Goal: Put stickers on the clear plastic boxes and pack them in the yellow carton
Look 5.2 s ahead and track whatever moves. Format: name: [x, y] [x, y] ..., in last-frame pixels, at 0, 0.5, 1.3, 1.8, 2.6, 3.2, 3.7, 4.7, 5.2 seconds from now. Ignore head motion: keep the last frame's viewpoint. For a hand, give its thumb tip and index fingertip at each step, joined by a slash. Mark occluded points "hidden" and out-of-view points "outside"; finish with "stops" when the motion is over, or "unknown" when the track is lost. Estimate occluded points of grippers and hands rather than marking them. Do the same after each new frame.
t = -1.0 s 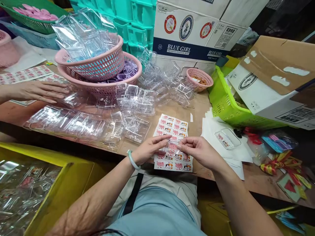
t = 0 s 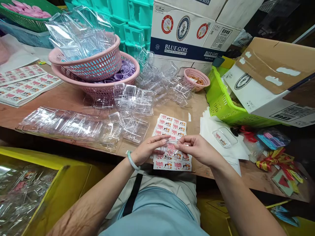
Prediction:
sheet of cartoon stickers: [171, 140] [171, 140] [171, 140] [171, 140] [176, 141] [179, 143] stops
clear plastic box: [172, 145] [171, 145] [182, 148] [205, 122] stops
clear plastic box: hidden hidden hidden hidden hidden hidden hidden [184, 123] [178, 142]
cartoon sticker: [174, 142] [174, 143] [184, 148] [206, 126] stops
cartoon sticker: hidden hidden hidden hidden [172, 146] [199, 141] [197, 116] [196, 101] [182, 134]
left hand: [167, 141]/[171, 136] [167, 142]/[171, 137] [184, 147]/[183, 135] [161, 155]/[161, 146] [170, 149]/[175, 149] [174, 148]/[173, 138] [179, 139]/[180, 130] [180, 131]/[182, 117] [171, 140]/[171, 133]
right hand: [175, 146]/[179, 150] [173, 145]/[178, 151] [196, 151]/[194, 133] [175, 143]/[178, 128] [168, 149]/[166, 140] [189, 139]/[188, 131] [195, 116]/[196, 115] [184, 132]/[195, 101] [184, 134]/[183, 134]

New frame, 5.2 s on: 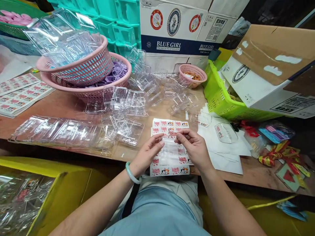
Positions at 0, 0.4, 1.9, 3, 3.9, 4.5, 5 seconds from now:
sheet of cartoon stickers: [170, 147] [170, 147] [170, 147] [176, 140] [173, 150] [170, 147] [171, 146]
clear plastic box: [170, 144] [169, 149] [178, 147] [220, 141] stops
cartoon sticker: [173, 135] [171, 146] [181, 150] [217, 143] stops
cartoon sticker: hidden hidden hidden hidden [169, 137] [174, 139] [187, 111]
left hand: [165, 142]/[166, 134] [162, 146]/[163, 135] [168, 150]/[166, 137] [171, 144]/[166, 146] [170, 150]/[171, 152] [173, 139]/[177, 139] [178, 141]/[179, 136]
right hand: [176, 134]/[176, 135] [175, 144]/[176, 147] [176, 148]/[185, 133] [169, 148]/[169, 133] [171, 138]/[168, 138] [175, 147]/[178, 134] [193, 110]/[197, 90]

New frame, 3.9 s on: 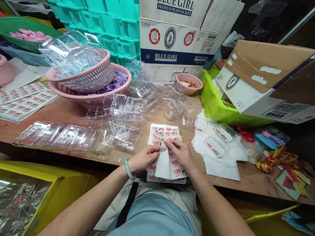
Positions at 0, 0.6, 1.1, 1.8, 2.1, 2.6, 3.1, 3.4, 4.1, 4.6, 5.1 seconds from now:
clear plastic box: hidden [181, 105] [181, 105] [184, 103] [186, 106] [175, 110] [165, 141] [161, 142] [159, 142] [188, 136] [225, 128]
cartoon sticker: [165, 142] [169, 142] [183, 114] [194, 92] [192, 97] [187, 107] [167, 138] [162, 140] [159, 143] [188, 138] [226, 130]
left hand: [165, 154]/[167, 156] [167, 143]/[172, 143] [173, 145]/[174, 141] [173, 140]/[174, 137] [175, 133]/[174, 127] [174, 117]/[166, 108] [161, 140]/[160, 132] [158, 140]/[159, 132] [158, 139]/[160, 132] [165, 142]/[160, 132] [180, 161]/[182, 149]
right hand: [167, 143]/[164, 143] [170, 151]/[172, 138] [189, 115]/[191, 97] [184, 103]/[193, 91] [194, 100]/[197, 99] [182, 114]/[186, 107] [172, 136]/[173, 137] [169, 138]/[170, 140] [166, 141]/[167, 144] [170, 142]/[189, 127] [220, 133]/[231, 127]

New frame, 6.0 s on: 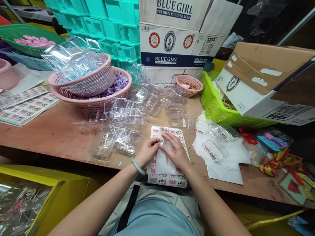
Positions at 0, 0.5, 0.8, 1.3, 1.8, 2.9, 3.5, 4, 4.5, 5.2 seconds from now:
sheet of cartoon stickers: [167, 153] [167, 155] [169, 149] [169, 162] [169, 162] [169, 162] [169, 162] [169, 162] [169, 162] [172, 159]
clear plastic box: [179, 123] [179, 123] [179, 123] [168, 142] [168, 143] [171, 138] [171, 150] [171, 149] [172, 143] [217, 123]
cartoon sticker: hidden [167, 133] [188, 126] [182, 131] [176, 136] [192, 129] [169, 149] [168, 148] [172, 142] [218, 124]
left hand: [163, 144]/[165, 144] [162, 144]/[167, 139] [163, 146]/[161, 134] [162, 135]/[168, 135] [169, 143]/[170, 143] [163, 137]/[164, 130] [161, 141]/[165, 138] [161, 141]/[165, 138] [169, 147]/[165, 137] [169, 156]/[168, 142]
right hand: [162, 147]/[162, 136] [172, 133]/[169, 133] [188, 131]/[185, 126] [172, 140]/[175, 128] [185, 139]/[174, 137] [185, 138]/[193, 129] [173, 147]/[175, 154] [169, 147]/[173, 154] [176, 143]/[183, 142] [216, 126]/[227, 121]

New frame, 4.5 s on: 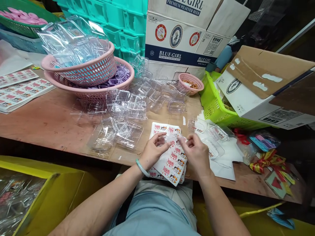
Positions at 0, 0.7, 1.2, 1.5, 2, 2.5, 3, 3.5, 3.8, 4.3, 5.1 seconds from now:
sheet of cartoon stickers: [170, 157] [172, 154] [169, 146] [171, 156] [171, 159] [172, 151] [168, 141] stops
clear plastic box: [173, 140] [217, 123] stops
clear plastic box: [176, 106] [176, 106] [176, 106] [176, 106] [176, 106] [176, 106] [176, 106] [178, 105] [168, 125] [160, 137] [164, 143]
cartoon sticker: [175, 138] [218, 124] [216, 125] stops
cartoon sticker: hidden hidden hidden hidden [177, 128] [176, 129] [189, 113] [201, 99] [195, 118] [185, 108] [167, 142]
left hand: [172, 142]/[167, 133] [171, 152]/[170, 138] [168, 129]/[168, 124] [176, 134]/[179, 131] [172, 134]/[178, 132] [178, 129]/[181, 129] [182, 172]/[179, 145] [175, 128]/[164, 114] [165, 125]/[161, 115] [167, 141]/[162, 128] [159, 135]/[162, 130]
right hand: [179, 139]/[185, 139] [217, 126]/[227, 121] [203, 127]/[209, 118] [171, 131]/[170, 121] [182, 127]/[178, 120] [172, 138]/[176, 123] [182, 107]/[179, 97] [186, 108]/[199, 99] [187, 125]/[193, 117] [173, 121]/[184, 104] [169, 140]/[170, 143]

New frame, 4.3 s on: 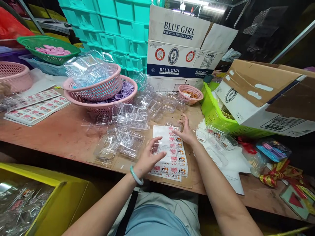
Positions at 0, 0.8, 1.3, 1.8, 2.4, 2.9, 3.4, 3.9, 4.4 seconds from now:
clear plastic box: [160, 147] [163, 152] [162, 153] [162, 152] [175, 151] [197, 123] stops
cartoon sticker: [183, 118] [165, 151] [163, 152] [163, 153] [175, 152] [186, 138] [196, 126] stops
left hand: [166, 151]/[161, 138] [159, 144]/[162, 140] unknown
right hand: [173, 130]/[183, 114] [167, 149]/[169, 152] [165, 150]/[167, 153] [166, 149]/[167, 154] [181, 151]/[180, 141] [182, 134]/[184, 125] [171, 172]/[167, 162] [177, 171]/[178, 160] [179, 168]/[176, 164]

